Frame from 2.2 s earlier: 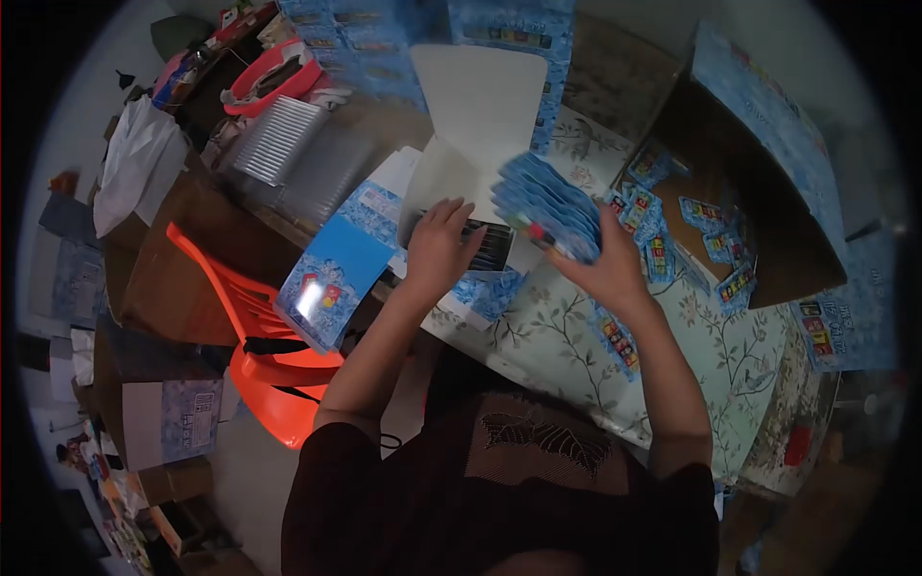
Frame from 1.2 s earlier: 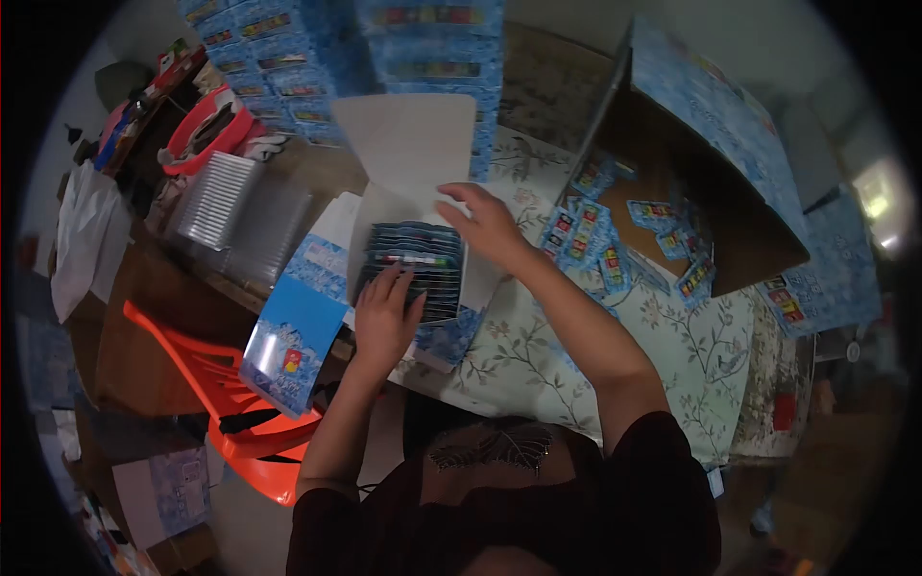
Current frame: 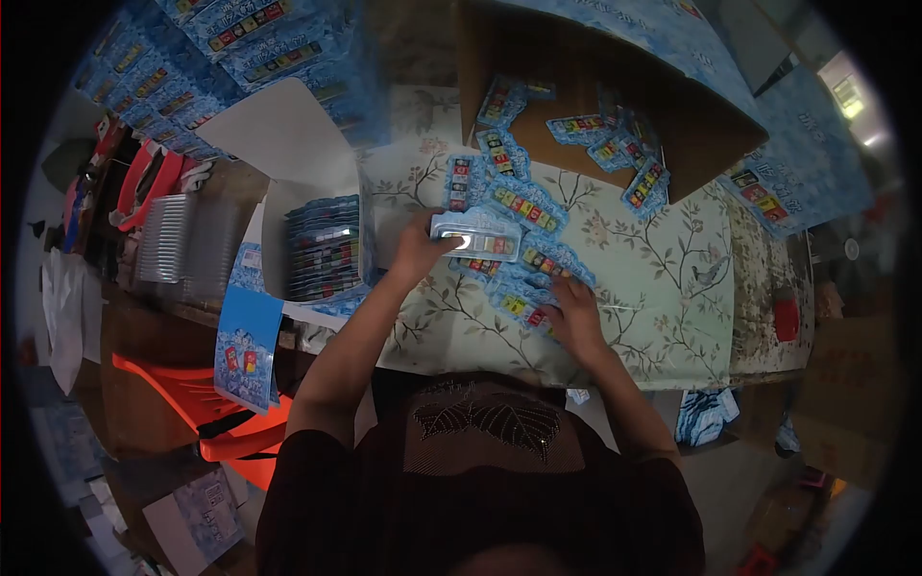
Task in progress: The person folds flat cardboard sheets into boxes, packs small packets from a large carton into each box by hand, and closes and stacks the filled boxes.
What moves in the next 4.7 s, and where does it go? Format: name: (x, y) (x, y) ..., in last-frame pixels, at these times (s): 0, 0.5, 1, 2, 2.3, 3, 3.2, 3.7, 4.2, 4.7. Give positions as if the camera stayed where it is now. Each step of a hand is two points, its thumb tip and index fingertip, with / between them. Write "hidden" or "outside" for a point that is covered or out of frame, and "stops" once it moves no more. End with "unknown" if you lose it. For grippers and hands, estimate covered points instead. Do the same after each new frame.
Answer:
white and blue display box with lid: (320, 245) (320, 245) (320, 245) (320, 245) (320, 245) (320, 245) (320, 245) (328, 242) (462, 289) (463, 285)
bunch of blue packets: (477, 235) (470, 319) (502, 321) (504, 315) (501, 320) (353, 178) (269, 165) (465, 232) stops
left hand: (456, 237)/(442, 217) (442, 325)/(437, 306) (465, 334)/(461, 326) (477, 332)/(472, 301) (474, 345)/(465, 316) (330, 213)/(311, 189) (334, 234)/(319, 213) (281, 240)/(274, 226) (399, 277)/(395, 242) (408, 218)/(410, 212)
right hand: (549, 302)/(554, 280) (568, 261)/(573, 245) (492, 295)/(496, 282) (518, 212)/(531, 204) (519, 311)/(526, 301) (376, 210)/(375, 153) (303, 179)/(296, 138) (368, 215)/(393, 220) (518, 276)/(534, 289) (526, 226)/(527, 220)

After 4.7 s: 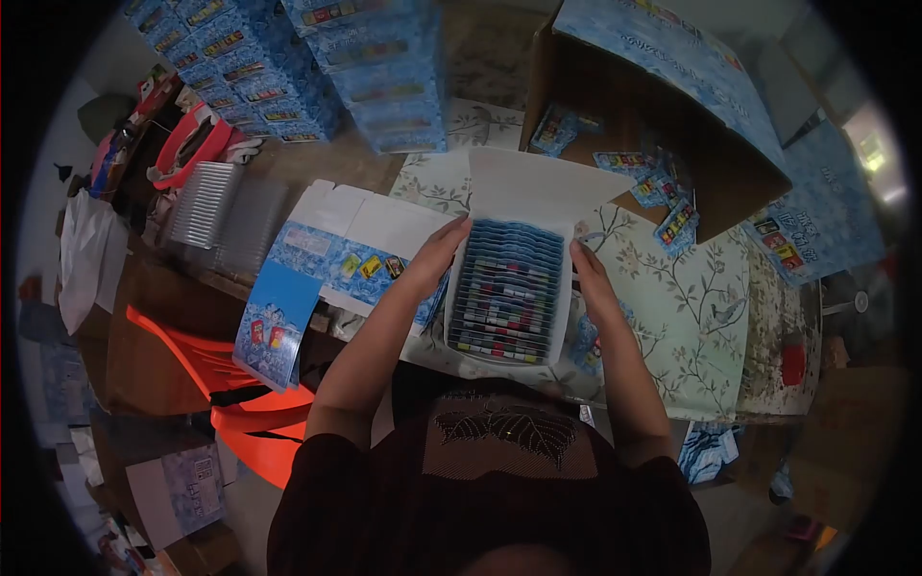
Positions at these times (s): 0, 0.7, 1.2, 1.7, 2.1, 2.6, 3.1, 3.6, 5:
white and blue display box with lid: (506, 294) (511, 292) (509, 296) (512, 289) (511, 290) (508, 220) (430, 231) (415, 269) (433, 198)
tall stack of blue boxes: (375, 65) (375, 65) (375, 65) (375, 65) (375, 65) (375, 65) (375, 65) outside (312, 39)
left hand: (466, 221)/(464, 218) (483, 266)/(471, 242) (468, 318)/(483, 296) (470, 355)/(494, 324) (465, 365)/(483, 325) (467, 340)/(419, 241) (409, 326)/(356, 252) (357, 309)/(350, 289) (393, 241)/(378, 214)
right hand: (572, 245)/(571, 241) (548, 281)/(572, 254) (543, 336)/(542, 305) (522, 360)/(525, 331) (527, 372)/(524, 344) (563, 302)/(580, 241) (481, 278)/(487, 236) (454, 91)/(462, 100) (473, 224)/(478, 205)

